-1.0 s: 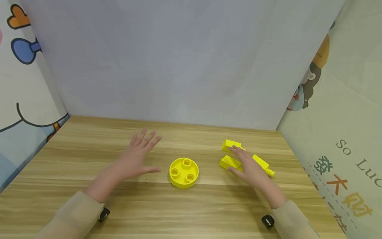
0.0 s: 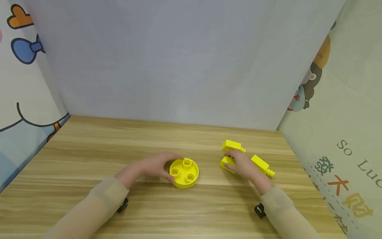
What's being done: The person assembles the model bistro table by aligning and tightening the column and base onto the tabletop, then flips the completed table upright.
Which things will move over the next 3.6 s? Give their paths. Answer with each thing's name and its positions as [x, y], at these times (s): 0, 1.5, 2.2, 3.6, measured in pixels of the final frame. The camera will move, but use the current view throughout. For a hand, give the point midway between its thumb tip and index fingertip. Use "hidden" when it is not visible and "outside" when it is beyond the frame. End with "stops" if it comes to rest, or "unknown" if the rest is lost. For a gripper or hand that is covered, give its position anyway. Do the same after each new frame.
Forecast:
yellow square leg with threaded tip: [229, 164] [217, 156] [202, 162] [195, 168]
right hand: [220, 157] [214, 149] [203, 156] [196, 163]

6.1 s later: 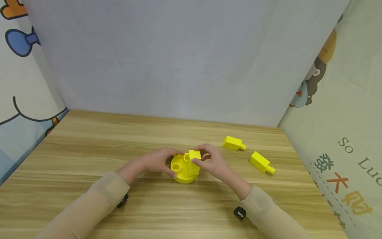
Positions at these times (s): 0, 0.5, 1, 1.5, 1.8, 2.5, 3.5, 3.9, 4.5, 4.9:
right hand: [190, 153] [193, 154] [195, 153] [198, 158] [200, 162] [196, 162] [191, 167] [189, 166] [191, 163] [188, 165]

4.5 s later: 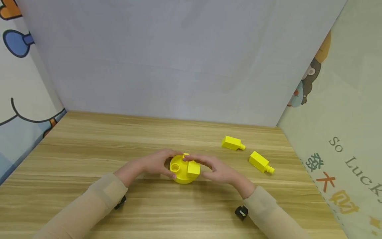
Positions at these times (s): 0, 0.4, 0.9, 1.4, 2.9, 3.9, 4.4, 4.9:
yellow square leg with threaded tip: [193, 169] [191, 169] [191, 167] [190, 165] [189, 161] [193, 159] [191, 162] [194, 162]
right hand: [191, 163] [188, 166] [187, 163] [187, 161] [184, 154] [187, 151] [190, 154] [190, 157]

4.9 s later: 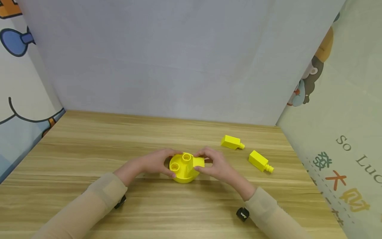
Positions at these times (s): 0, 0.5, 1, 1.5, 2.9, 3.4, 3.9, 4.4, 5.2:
round yellow plastic top with three sockets: [184, 168] [181, 164] [181, 164] hidden [182, 165] [181, 163] [180, 160] [182, 159] [183, 158]
yellow square leg with threaded tip: [196, 165] [194, 162] [193, 164] [191, 165] [192, 164] [193, 163] [191, 161] [187, 160] [181, 161]
yellow square leg with threaded tip: [260, 161] [260, 161] [260, 161] [260, 161] [260, 161] [256, 159] [254, 158] [251, 151] [235, 138]
right hand: [192, 161] [189, 157] [191, 158] [190, 160] [238, 147] [244, 150] [243, 149] [240, 142] [230, 128]

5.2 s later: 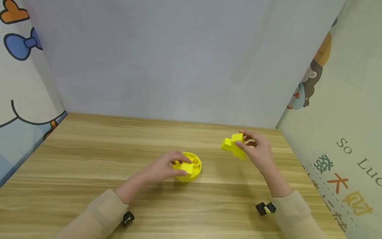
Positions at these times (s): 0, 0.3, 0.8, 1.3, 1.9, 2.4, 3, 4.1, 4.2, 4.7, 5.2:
round yellow plastic top with three sockets: [188, 167] [188, 166] [188, 164] [188, 161] [187, 159] [187, 158] [187, 158] hidden hidden [187, 159] [187, 159]
yellow square leg with threaded tip: [186, 170] [183, 168] [181, 163] [179, 158] [178, 154] [178, 154] [178, 153] hidden hidden [177, 153] [177, 153]
yellow square leg with threaded tip: [238, 145] [230, 143] [215, 145] [203, 152] [200, 154] [200, 155] [201, 154] [199, 156] [199, 157] [197, 157] [195, 157]
left hand: [188, 166] [185, 163] [180, 157] [177, 151] [177, 147] [177, 146] [177, 151] unknown
right hand: [232, 136] [226, 135] [214, 138] [204, 146] [200, 149] [200, 151] [201, 151] [199, 151] [199, 151] [195, 153] [193, 150]

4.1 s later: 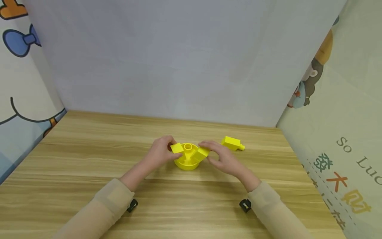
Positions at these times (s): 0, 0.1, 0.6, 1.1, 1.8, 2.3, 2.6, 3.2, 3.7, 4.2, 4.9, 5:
yellow square leg with threaded tip: [201, 155] [200, 155] [199, 154] [196, 155] [196, 156] [194, 153] [194, 150] [194, 149] [193, 153] [193, 153] [199, 149] [200, 149]
right hand: [200, 149] [200, 149] [196, 151] [194, 149] [194, 151] [190, 148] [190, 146] [189, 143] [192, 147] [191, 146] [196, 145] [196, 145]

